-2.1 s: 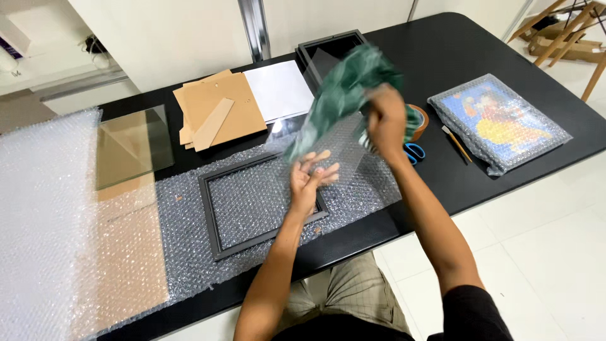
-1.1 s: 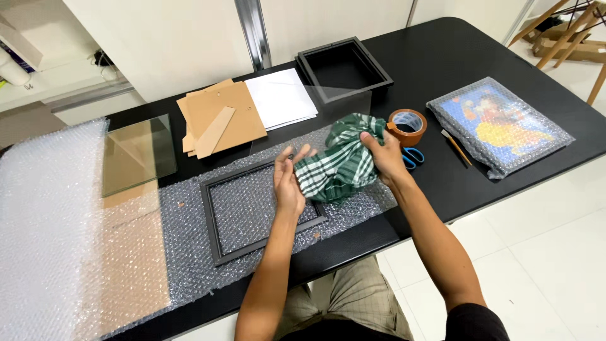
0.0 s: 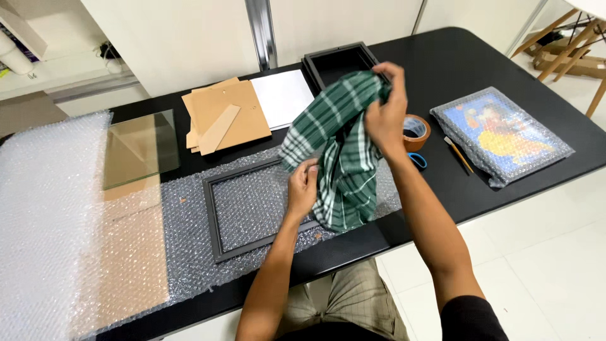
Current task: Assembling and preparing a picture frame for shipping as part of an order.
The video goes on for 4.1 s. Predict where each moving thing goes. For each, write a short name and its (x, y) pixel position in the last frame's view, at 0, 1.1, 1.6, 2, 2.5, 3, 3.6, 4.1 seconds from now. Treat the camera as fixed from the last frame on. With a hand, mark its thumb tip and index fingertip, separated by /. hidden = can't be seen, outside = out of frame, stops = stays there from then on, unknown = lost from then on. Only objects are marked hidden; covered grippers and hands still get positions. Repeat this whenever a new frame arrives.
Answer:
green plaid cloth: (341, 144) (364, 147) (300, 175) (316, 155) (291, 132) (348, 114) (337, 111) (333, 138)
clear glass pane: (331, 147) (321, 138) (289, 170) (299, 163) (287, 170) (294, 158) stops
left hand: (313, 170)/(318, 162) (288, 160)/(284, 145) (267, 158)/(288, 135) (267, 162)/(296, 141) (266, 165)/(286, 147) (259, 162)/(293, 137) (266, 160)/(300, 139) (259, 159)/(295, 135)
right hand: (380, 108)/(375, 67) (360, 134)/(357, 113) (296, 194)/(288, 182) (324, 134)/(322, 116) (284, 165)/(269, 153) (361, 101)/(354, 83) (307, 116)/(298, 117) (338, 118)/(326, 100)

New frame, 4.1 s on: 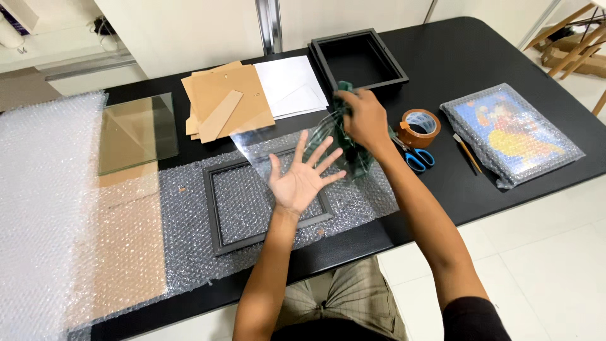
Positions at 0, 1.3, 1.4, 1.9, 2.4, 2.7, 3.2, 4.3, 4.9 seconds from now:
green plaid cloth: (343, 134) (340, 158) (330, 156) (338, 146) (410, 106) (446, 123) (445, 136) stops
clear glass pane: (303, 152) (297, 163) (303, 159) (314, 152) (316, 149) (345, 151) (329, 155) (265, 189) (264, 193)
left hand: (267, 154)/(304, 131) (298, 165)/(287, 131) (306, 170)/(297, 132) (311, 180)/(304, 142) (300, 166)/(292, 127) (329, 161)/(320, 123) (261, 185)/(288, 140) (211, 199)/(207, 191) (214, 196)/(208, 192)
right hand: (349, 113)/(338, 94) (308, 155)/(299, 132) (312, 134)/(313, 103) (318, 115)/(304, 102) (441, 59)/(430, 49) (432, 118)/(447, 94) (368, 138)/(361, 135) (300, 160)/(295, 160) (297, 172)/(308, 168)

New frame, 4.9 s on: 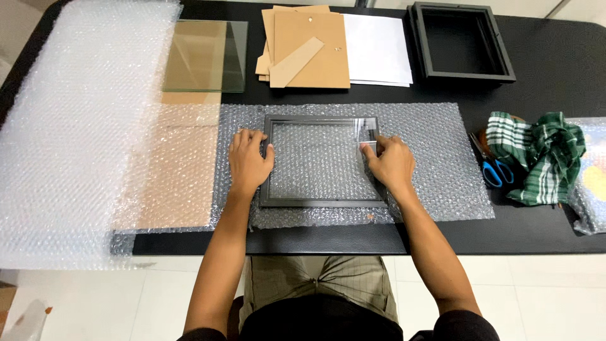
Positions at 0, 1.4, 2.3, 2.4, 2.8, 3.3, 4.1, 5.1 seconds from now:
right hand: (363, 147)/(374, 146) (375, 138)/(373, 133) (376, 137)/(375, 131) (377, 137)/(376, 131) (375, 139)/(377, 133) (370, 157)/(375, 138) stops

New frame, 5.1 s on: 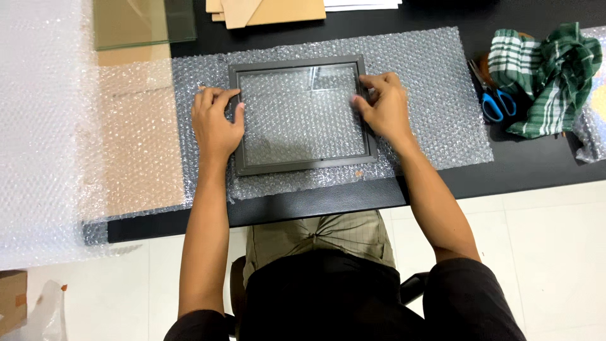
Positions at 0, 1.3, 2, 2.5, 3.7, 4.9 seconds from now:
green plaid cloth: (546, 80) (546, 80) (553, 80) (600, 59) (268, 102) (309, 74)
left hand: (240, 105)/(238, 94) (292, 102)/(292, 83) (378, 120)/(377, 115) (509, 137)/(519, 107) (240, 126)/(231, 109) (255, 116)/(257, 94)
right hand: (355, 100)/(360, 78) (308, 104)/(308, 82) (533, 72)/(595, 38) outside (279, 96)/(256, 83) (317, 75)/(297, 58)

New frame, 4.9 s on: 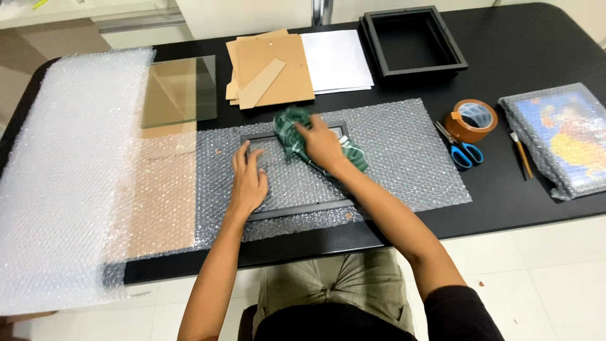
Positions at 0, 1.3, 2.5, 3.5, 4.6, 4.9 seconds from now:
green plaid cloth: (305, 137) (461, 134) (460, 145) stops
white paper sheet: (337, 61) (337, 61) (338, 60) (342, 69) (297, 134) (294, 139)
left hand: (260, 170)/(262, 153) (409, 176)/(405, 162) (346, 134)/(343, 131) (309, 113)/(326, 113) (250, 130)/(244, 118) (244, 130)/(239, 119)
right hand: (310, 138)/(294, 126) (474, 150)/(468, 118) (350, 90)/(345, 90) (373, 101)/(368, 106) (339, 119)/(342, 111) (346, 124)/(347, 120)

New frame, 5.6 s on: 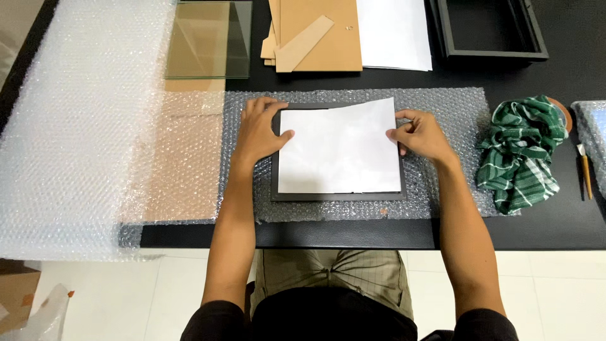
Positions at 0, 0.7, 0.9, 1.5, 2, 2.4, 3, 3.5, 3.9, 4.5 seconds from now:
green plaid cloth: (521, 153) (521, 153) (521, 153) (521, 153) (521, 153) (521, 153) (521, 153) (521, 153) (523, 144) (378, 120)
brown backing board with stand: (318, 33) (318, 33) (318, 33) (318, 33) (318, 33) (318, 33) (324, 29) (373, 62) (389, 69) (411, 72)
left hand: (291, 135)/(287, 107) (317, 144)/(317, 117) (326, 158)/(328, 134) (329, 175)/(317, 131) (314, 136)/(318, 132) (313, 132)/(312, 133) (316, 133)/(314, 130) (342, 116)/(354, 78) (356, 109)/(358, 101) (344, 128)/(353, 117)
right hand: (392, 135)/(388, 122) (364, 140)/(367, 124) (348, 150)/(351, 133) (340, 174)/(347, 124) (346, 150)/(347, 137) (356, 72)/(357, 69) (364, 53)/(361, 55) (418, 103)/(414, 106) (505, 140)/(556, 118) (374, 137)/(368, 116)

